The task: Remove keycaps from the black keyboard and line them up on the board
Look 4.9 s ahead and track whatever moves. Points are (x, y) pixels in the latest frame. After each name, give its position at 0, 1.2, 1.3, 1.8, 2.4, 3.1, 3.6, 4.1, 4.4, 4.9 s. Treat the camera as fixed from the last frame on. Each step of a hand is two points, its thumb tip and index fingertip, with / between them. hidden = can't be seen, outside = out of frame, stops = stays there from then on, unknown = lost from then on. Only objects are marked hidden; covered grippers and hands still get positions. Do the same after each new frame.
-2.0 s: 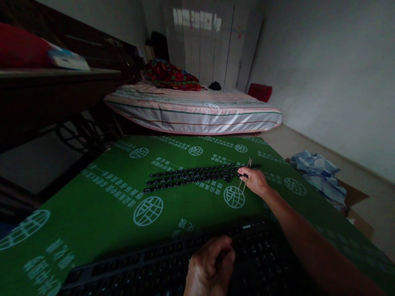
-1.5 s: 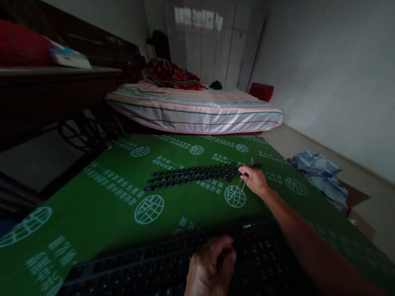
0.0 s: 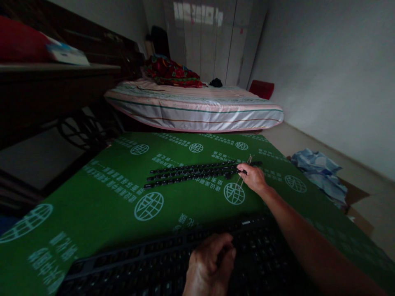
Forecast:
wire keycap puller with black handle: (244, 172) (292, 230) (284, 239) (267, 239) (259, 238) (253, 235) (254, 236) (255, 233) (257, 236) (264, 238)
left hand: (229, 251)/(235, 243) (224, 238)/(226, 227) (225, 238)/(227, 227) (227, 239)/(230, 230) (228, 239)/(232, 232) (229, 241)/(235, 234) (232, 248)/(240, 242) (238, 255)/(245, 244) (239, 248)/(247, 245) (241, 247)/(246, 249)
right hand: (241, 173)/(236, 169) (266, 221)/(261, 229) (260, 231)/(256, 241) (247, 242)/(253, 254) (245, 244)/(257, 261) (240, 242)/(249, 254) (242, 236)/(244, 238) (247, 234)/(244, 229) (249, 236)/(246, 230) (248, 234)/(250, 236)

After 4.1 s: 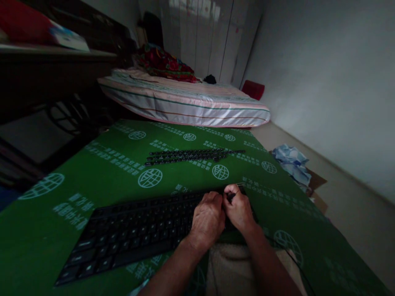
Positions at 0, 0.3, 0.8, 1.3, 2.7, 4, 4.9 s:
wire keycap puller with black handle: (231, 195) (233, 196) (237, 196) (241, 199) (232, 199) (238, 165) (233, 158)
black keycap: hidden hidden (225, 193) (222, 193) (220, 196) (231, 165) (229, 157)
left hand: (218, 209)/(223, 203) (219, 205)/(225, 204) (221, 204)/(224, 206) (219, 202)/(222, 191) (219, 199)/(221, 195) (218, 204)/(222, 199) (217, 205)/(222, 199)
right hand: (226, 196)/(224, 193) (227, 197)/(225, 193) (226, 194)/(227, 196) (227, 193)/(225, 188) (223, 201)/(219, 196) (230, 168)/(231, 161) (228, 160)/(229, 156)

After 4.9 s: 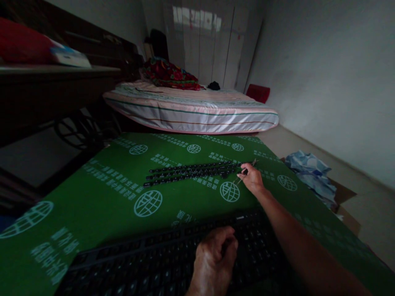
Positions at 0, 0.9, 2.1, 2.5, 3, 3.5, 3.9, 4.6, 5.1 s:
wire keycap puller with black handle: (245, 172) (245, 170) (245, 169) (265, 178) (275, 228) (267, 227) (263, 225) stops
left hand: (231, 242)/(237, 233) (231, 246)/(237, 236) (231, 245)/(237, 236) (232, 241)/(237, 232) (233, 238)/(238, 228) (233, 239)/(239, 230) (234, 240)/(240, 231) (235, 240)/(240, 232) (243, 249)/(246, 241)
right hand: (238, 174)/(240, 169) (237, 173)/(238, 166) (240, 171)/(239, 164) (256, 173)/(251, 169) (257, 222)/(256, 237) (252, 230)/(257, 238) (251, 231)/(253, 238) (247, 228)/(254, 230) (253, 228)/(257, 232)

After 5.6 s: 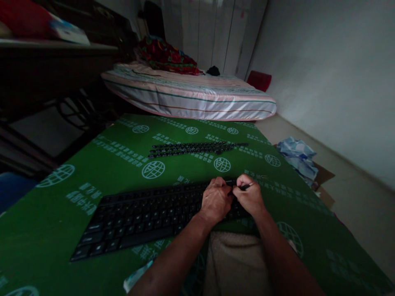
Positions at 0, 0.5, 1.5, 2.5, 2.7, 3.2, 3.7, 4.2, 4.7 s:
wire keycap puller with black handle: (245, 187) (255, 185) (242, 194) (239, 190) (248, 170) (243, 157) (243, 156) (239, 155) (237, 150)
black keycap: hidden (234, 184) (225, 183) (224, 180) (238, 167) (236, 155) (237, 154) (235, 153) (232, 149)
left hand: (231, 195)/(231, 196) (230, 193)/(231, 191) (228, 187)/(227, 183) (224, 184)/(224, 180) (223, 185)/(224, 180) (222, 189)/(227, 184) (223, 190)/(228, 186) stops
right hand: (237, 189)/(239, 189) (240, 180)/(244, 183) (234, 189)/(228, 185) (231, 185)/(226, 182) (238, 170)/(238, 166) (236, 158)/(236, 154) (237, 157)/(237, 153) (234, 156)/(234, 152) (232, 152)/(233, 148)

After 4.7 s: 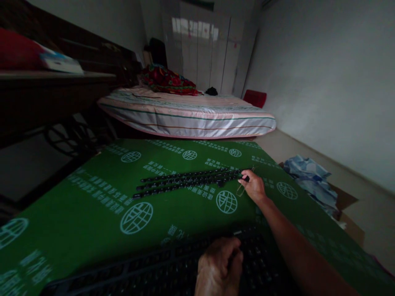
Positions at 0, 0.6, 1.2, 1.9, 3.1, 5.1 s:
wire keycap puller with black handle: (246, 178) (247, 178) (246, 177) (256, 182) (300, 233) hidden
left hand: (237, 255)/(244, 250) (237, 255)/(243, 249) (236, 255)/(243, 249) (237, 251)/(244, 245) (243, 234)/(240, 223) outside
right hand: (240, 180)/(241, 175) (242, 179)/(240, 173) (241, 178)/(239, 172) (249, 179)/(248, 176) (294, 220)/(279, 219) unknown

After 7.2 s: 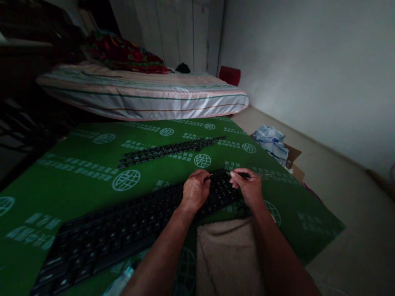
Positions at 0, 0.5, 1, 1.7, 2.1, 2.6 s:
wire keycap puller with black handle: (244, 175) (235, 179) (223, 177) (225, 178) (226, 177) (228, 176)
left hand: (207, 181)/(212, 179) (208, 182)/(212, 180) (208, 183)/(212, 181) (211, 185)/(215, 182) (217, 188)/(216, 184) (218, 184)/(219, 184)
right hand: (232, 173)/(234, 172) (222, 174)/(223, 184) (210, 176)/(219, 189) (211, 182)/(219, 184) (215, 179)/(221, 181) (220, 177)/(222, 178)

